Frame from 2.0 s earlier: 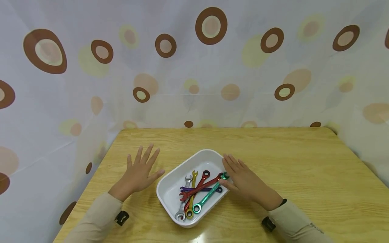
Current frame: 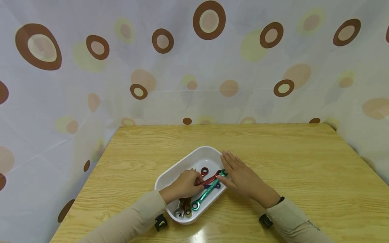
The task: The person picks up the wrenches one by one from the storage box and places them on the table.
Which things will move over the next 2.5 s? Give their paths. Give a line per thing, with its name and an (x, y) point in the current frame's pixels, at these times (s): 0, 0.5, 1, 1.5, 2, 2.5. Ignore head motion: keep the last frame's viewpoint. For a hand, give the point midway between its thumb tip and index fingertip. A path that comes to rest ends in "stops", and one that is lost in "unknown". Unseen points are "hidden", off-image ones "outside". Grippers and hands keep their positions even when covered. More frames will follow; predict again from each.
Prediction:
dark orange-red ratchet wrench: (201, 184) (202, 184) (202, 182) (200, 182) (196, 173) (179, 155)
left hand: (208, 183) (208, 184) (208, 182) (207, 182) (202, 172) (186, 153)

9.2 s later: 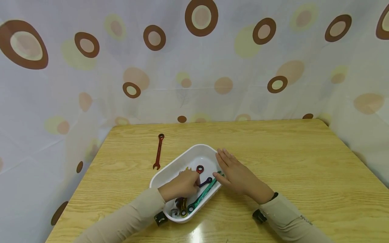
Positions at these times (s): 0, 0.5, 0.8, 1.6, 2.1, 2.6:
purple ratchet wrench: (196, 188) (195, 184) (195, 182) (186, 176) (166, 153) (152, 150)
left hand: (203, 185) (204, 181) (203, 179) (194, 169) (174, 148) (159, 144)

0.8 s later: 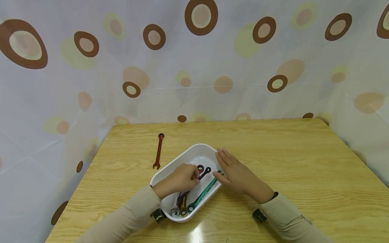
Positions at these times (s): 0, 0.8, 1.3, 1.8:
purple ratchet wrench: (194, 182) (186, 175) (166, 153) (152, 149)
left hand: (203, 178) (194, 169) (174, 148) (159, 143)

